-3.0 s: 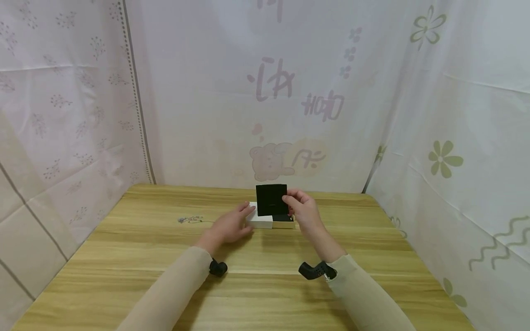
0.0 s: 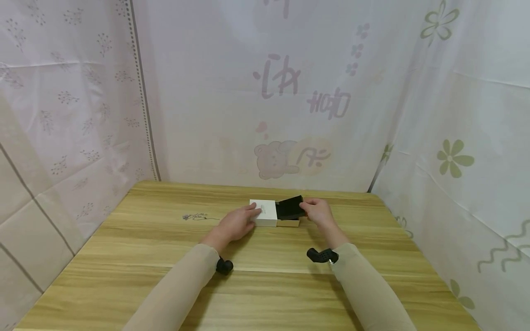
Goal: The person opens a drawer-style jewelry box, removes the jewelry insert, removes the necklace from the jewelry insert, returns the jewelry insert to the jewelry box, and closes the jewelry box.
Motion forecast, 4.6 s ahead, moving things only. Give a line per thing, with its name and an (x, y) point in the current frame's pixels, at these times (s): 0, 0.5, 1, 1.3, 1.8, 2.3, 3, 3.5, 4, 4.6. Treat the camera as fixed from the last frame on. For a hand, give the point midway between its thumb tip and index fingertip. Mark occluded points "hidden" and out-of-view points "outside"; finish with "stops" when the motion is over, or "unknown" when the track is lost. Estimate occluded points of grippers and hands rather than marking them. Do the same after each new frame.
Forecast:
right hand: (310, 203) (307, 204) (300, 202) (302, 204) (302, 211) (301, 212) (310, 210) (307, 214) (307, 214) (303, 213)

